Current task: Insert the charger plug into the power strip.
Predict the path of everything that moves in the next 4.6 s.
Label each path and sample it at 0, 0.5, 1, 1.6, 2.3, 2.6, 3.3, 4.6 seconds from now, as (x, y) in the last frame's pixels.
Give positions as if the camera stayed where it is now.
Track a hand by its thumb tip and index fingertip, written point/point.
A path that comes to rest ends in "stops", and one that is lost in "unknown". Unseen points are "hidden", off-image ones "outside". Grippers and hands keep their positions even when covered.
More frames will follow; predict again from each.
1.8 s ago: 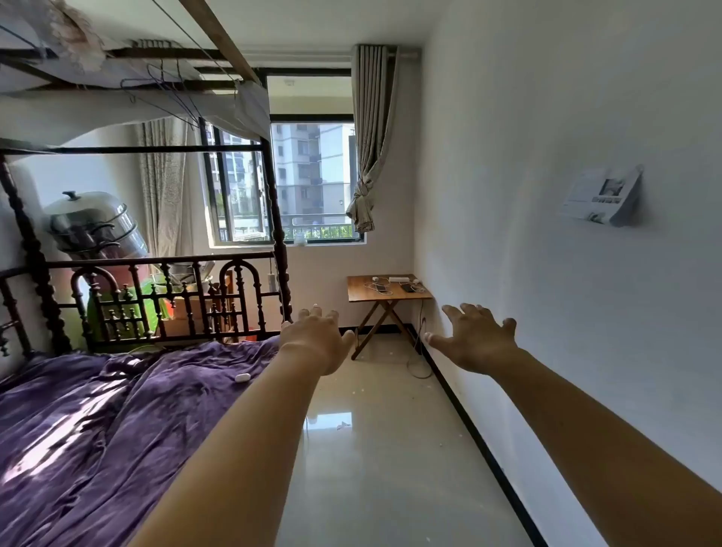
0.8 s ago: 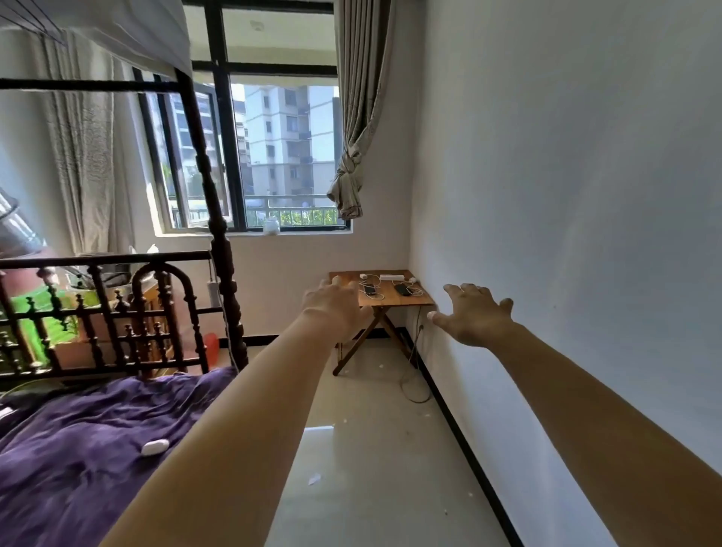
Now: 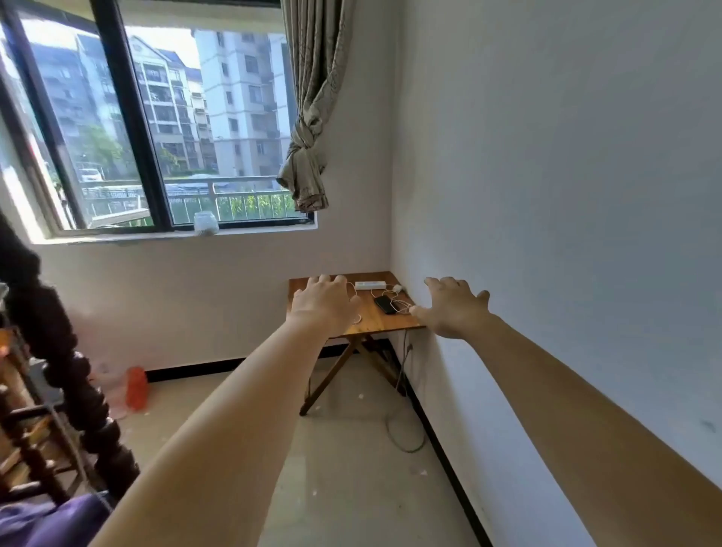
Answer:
white charger plug: (397, 289) (397, 289) (397, 289) (397, 289) (395, 287) (398, 292) (378, 284) (374, 281)
left hand: (355, 297)/(342, 282) (353, 246)/(345, 244) (365, 239)/(361, 237) (369, 253)/(366, 251) (368, 286)/(366, 278) stops
right hand: (414, 305)/(426, 277) (386, 256)/(395, 243) (388, 245)/(395, 236) (387, 254)/(393, 252) (392, 282)/(398, 281) (392, 287)/(401, 287) (375, 280)/(379, 281) (368, 280)/(374, 277)

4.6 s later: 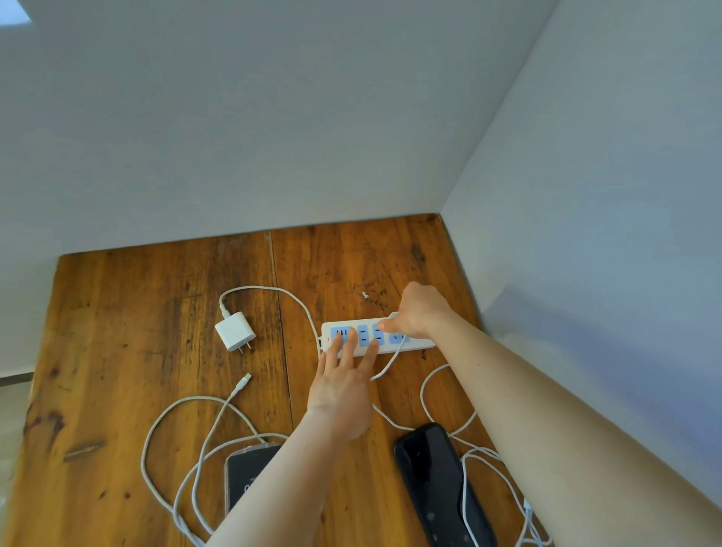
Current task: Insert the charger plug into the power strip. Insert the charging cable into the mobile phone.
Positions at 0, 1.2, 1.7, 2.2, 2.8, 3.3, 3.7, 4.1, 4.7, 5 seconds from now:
phone in black case: (442, 491) (442, 491) (442, 491) (444, 488) outside outside outside outside outside outside
white charging cable: (508, 491) (508, 491) (510, 516) (524, 528) outside outside outside outside outside outside
left hand: (361, 391)/(373, 331) outside/(410, 493) (447, 533)/(405, 477) (460, 500)/(409, 483) outside outside outside outside outside outside
right hand: (376, 321)/(400, 310) (554, 543)/(544, 539) (536, 538)/(536, 519) outside/(543, 522) outside outside outside outside outside outside

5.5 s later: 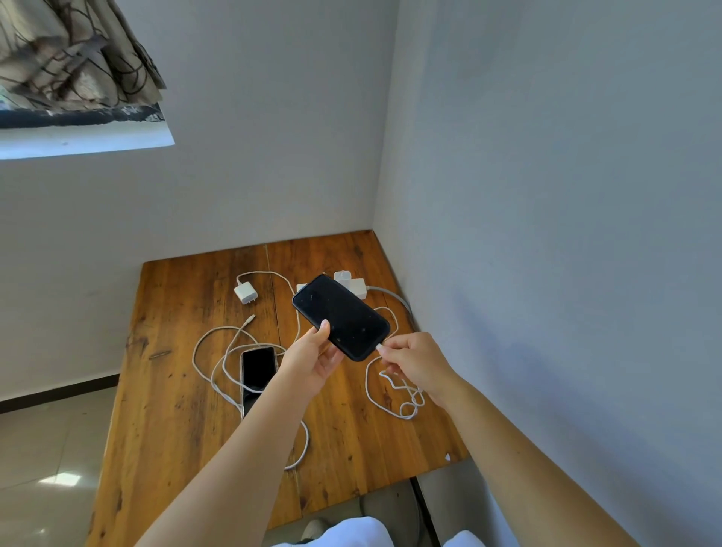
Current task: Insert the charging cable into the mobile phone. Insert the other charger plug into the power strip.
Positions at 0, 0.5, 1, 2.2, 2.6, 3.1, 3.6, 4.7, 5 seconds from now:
phone in black case: (342, 317) (347, 324) (348, 324) (348, 324) (349, 325) (353, 328) (377, 356) (335, 310) (335, 310)
white charging cable: (390, 378) (392, 382) (392, 383) (391, 383) (391, 383) (390, 384) (400, 405) (391, 348) (391, 348)
left hand: (333, 326)/(331, 323) (336, 331)/(331, 325) (335, 329)/(332, 327) (334, 329)/(333, 328) (333, 332)/(331, 330) (338, 336)/(335, 335) (364, 365)/(358, 367) (250, 322)/(235, 311) (258, 320)/(234, 307)
right hand: (380, 343)/(374, 356) (381, 353)/(376, 363) (382, 355)/(376, 365) (384, 357)/(377, 365) (383, 358)/(376, 363) (386, 362)/(380, 367) (401, 399)/(395, 400) (265, 304)/(263, 303) (237, 293)/(251, 282)

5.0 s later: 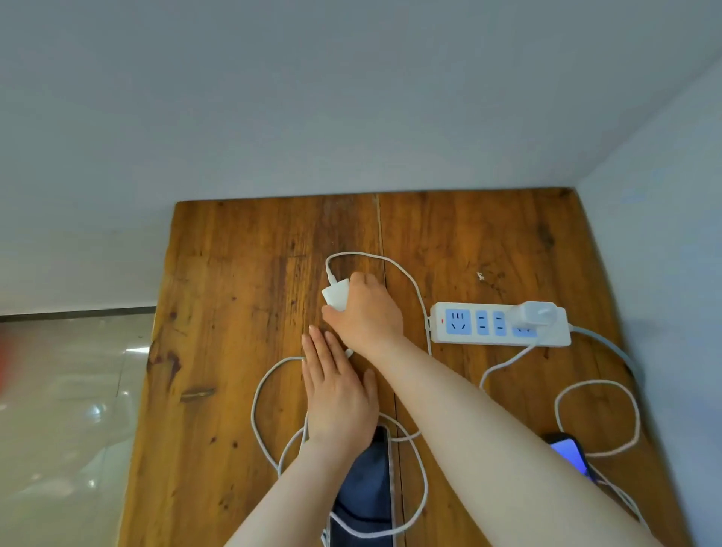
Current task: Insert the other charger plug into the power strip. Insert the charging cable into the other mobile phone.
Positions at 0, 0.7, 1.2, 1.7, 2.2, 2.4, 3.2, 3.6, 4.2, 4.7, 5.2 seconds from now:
white charger plug: (338, 295) (475, 259) (475, 305) (466, 304) (463, 310) (460, 310) (468, 317) stops
phone in clear case: (362, 494) (362, 494) (362, 494) (362, 494) (362, 494) (362, 494) (362, 494) (362, 494) (364, 500) outside outside
white charging cable: (290, 442) (290, 442) (290, 442) (290, 442) (290, 442) (290, 442) (305, 433) (355, 456) (444, 530) outside outside
left hand: (361, 362)/(320, 328) (452, 354)/(448, 306) (453, 357)/(440, 308) (435, 344)/(440, 310) (425, 346)/(437, 312) (431, 352)/(438, 312) (286, 542)/(276, 482) (314, 544)/(290, 483) (385, 545)/(332, 492) outside outside
right hand: (327, 301)/(350, 275) (468, 256)/(473, 248) (463, 284)/(482, 297) (448, 293)/(477, 295) (442, 305)/(470, 300) (441, 305)/(471, 297) (294, 475)/(310, 447) (347, 468)/(348, 503) outside/(444, 546) outside outside

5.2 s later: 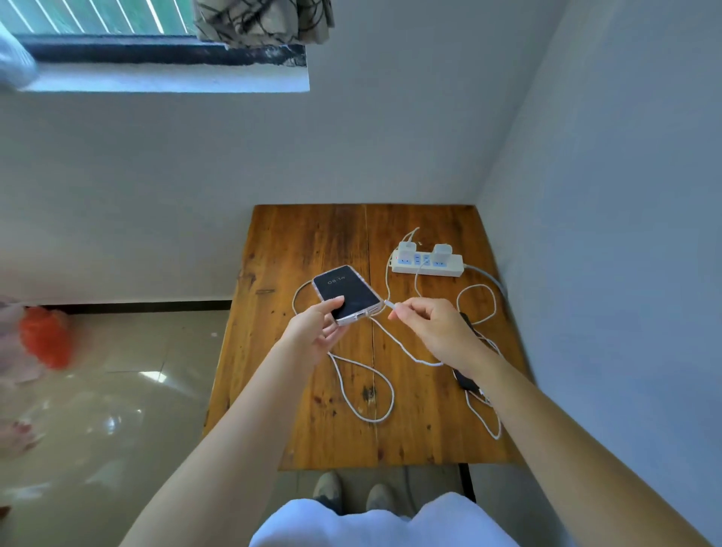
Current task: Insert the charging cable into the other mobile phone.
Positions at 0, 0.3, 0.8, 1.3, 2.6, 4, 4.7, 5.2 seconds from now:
white charging cable: (394, 315) (387, 324) (385, 318) (382, 320) (388, 352) stops
left hand: (347, 302)/(335, 307) (355, 298)/(343, 302) (360, 297)/(347, 299) (360, 300)/(346, 301) (350, 308)/(353, 306) stops
right hand: (396, 303)/(387, 318) (384, 314)/(381, 331) (382, 311)/(388, 337) (378, 313)/(381, 337) (378, 338)/(372, 345) stops

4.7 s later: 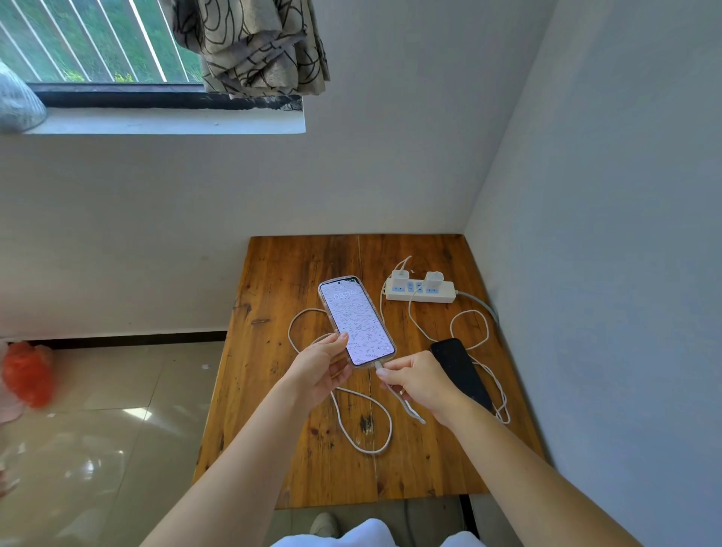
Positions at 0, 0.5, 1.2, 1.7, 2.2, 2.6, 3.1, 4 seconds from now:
phone in clear case: (357, 321) (356, 322) (356, 322) (356, 323) (356, 332) (357, 364) (364, 361) (363, 356)
white charging cable: (387, 381) (388, 381) (388, 381) (387, 382) (387, 390) (385, 416) (378, 413) (370, 409)
left hand: (349, 338)/(352, 335) (350, 337)/(352, 335) (351, 337)/(352, 335) (350, 338)/(352, 336) (349, 347)/(354, 343) (351, 382)/(355, 376) (355, 375)/(362, 369) (335, 376)/(340, 374)
right hand: (376, 368)/(371, 374) (378, 367)/(372, 375) (379, 368)/(373, 372) (379, 369)/(372, 372) (378, 378)/(373, 386) (380, 414)/(376, 407) (376, 406)/(375, 401) (375, 387)/(372, 385)

